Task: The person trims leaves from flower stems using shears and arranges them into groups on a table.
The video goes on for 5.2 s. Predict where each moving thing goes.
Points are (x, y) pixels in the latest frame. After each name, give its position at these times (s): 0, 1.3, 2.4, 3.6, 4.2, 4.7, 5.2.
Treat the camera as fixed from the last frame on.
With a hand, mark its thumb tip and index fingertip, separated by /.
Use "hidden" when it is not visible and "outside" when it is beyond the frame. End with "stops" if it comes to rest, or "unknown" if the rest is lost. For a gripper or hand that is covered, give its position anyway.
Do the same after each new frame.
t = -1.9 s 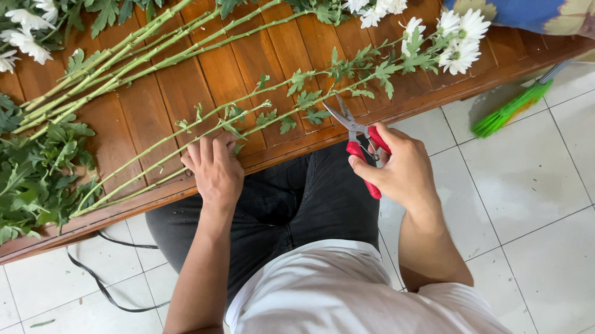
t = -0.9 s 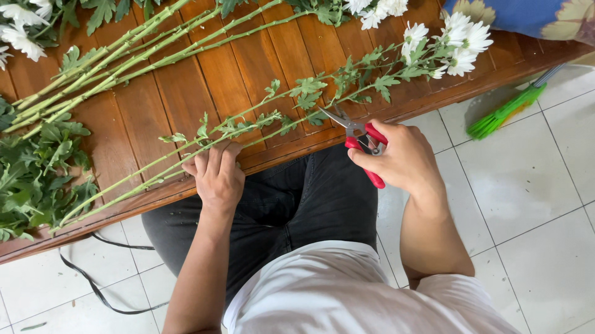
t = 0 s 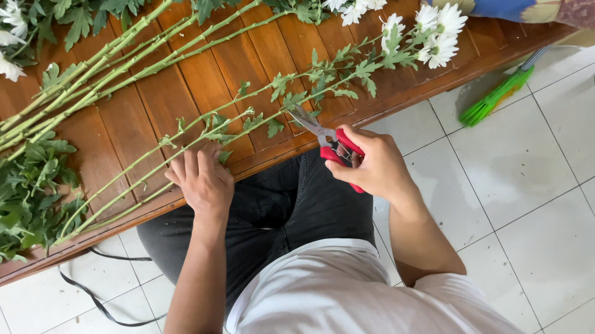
red-handled shears: (331, 141) (368, 128) (368, 125) (369, 119) (363, 110) (358, 117) (380, 123)
branched white chrysanthemum stem: (253, 113) (248, 123) (246, 125) (254, 109) (251, 108) stops
left hand: (200, 159)/(217, 153) (199, 162)/(224, 154) (206, 160)/(228, 159) (201, 165)/(213, 149) (197, 166)/(216, 149) (199, 171)/(214, 149) (203, 173)/(213, 148)
right hand: (331, 166)/(336, 138) (359, 148)/(383, 141) (357, 145)/(380, 134) (360, 139)/(380, 119) (354, 132)/(375, 106) (353, 141)/(366, 119) (377, 146)/(388, 129)

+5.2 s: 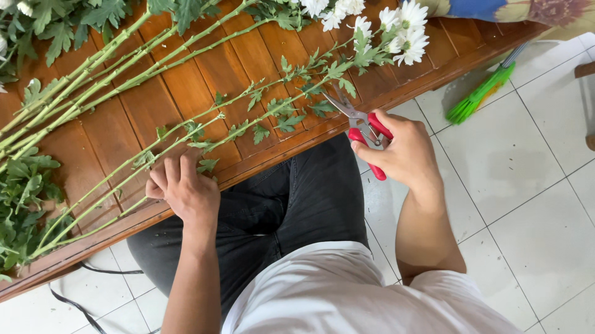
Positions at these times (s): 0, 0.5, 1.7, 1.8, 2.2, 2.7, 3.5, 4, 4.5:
red-handled shears: (363, 125) (355, 119) (354, 120) (354, 120) (361, 116) (359, 116) (375, 120) (367, 113) (369, 114)
left hand: (190, 182)/(199, 157) (191, 183)/(202, 157) (183, 179)/(203, 155) (183, 179)/(203, 155) (181, 178)/(203, 156) (180, 177)/(202, 157) (185, 179)/(203, 154) (183, 177)/(211, 159) (182, 175)/(213, 163)
right hand: (360, 148)/(371, 131) (350, 141)/(361, 122) (349, 142)/(359, 124) (349, 142)/(359, 123) (354, 138)/(369, 122) (357, 138)/(370, 124) (366, 141)/(387, 128) (355, 135)/(380, 118) (357, 135)/(381, 115)

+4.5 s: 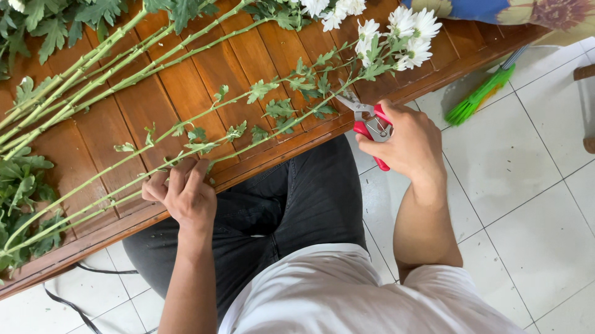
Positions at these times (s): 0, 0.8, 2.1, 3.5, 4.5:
red-handled shears: (368, 117) (369, 118) (280, 180) (148, 221) (172, 210)
branched white chrysanthemum stem: (229, 132) (229, 135) (212, 138) (157, 160) (186, 148)
left hand: (178, 177)/(209, 165) (178, 171)/(212, 169) (92, 212)/(84, 201) (62, 235)/(68, 235) (75, 228)/(83, 226)
right hand: (357, 139)/(380, 118) (359, 138)/(378, 120) (283, 205)/(280, 166) (151, 246)/(159, 198) (174, 232)/(194, 204)

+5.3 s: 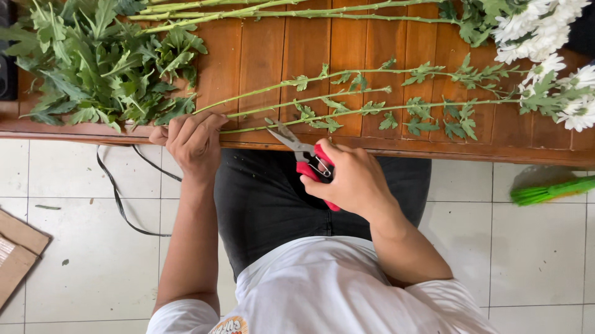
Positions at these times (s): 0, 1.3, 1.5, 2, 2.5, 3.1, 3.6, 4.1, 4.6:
red-handled shears: (309, 155) (348, 149) (363, 145) (338, 130) (353, 144) (353, 143) (338, 137) (366, 142) (367, 139)
branched white chrysanthemum stem: (377, 96) (382, 95) (385, 92) stops
right hand: (306, 179)/(318, 149) (342, 171)/(355, 148) (353, 168)/(372, 140) (330, 150)/(354, 116) (348, 165)/(362, 134) (345, 166)/(367, 133) (332, 155)/(348, 126) (359, 167)/(372, 143) (360, 161)/(373, 148)

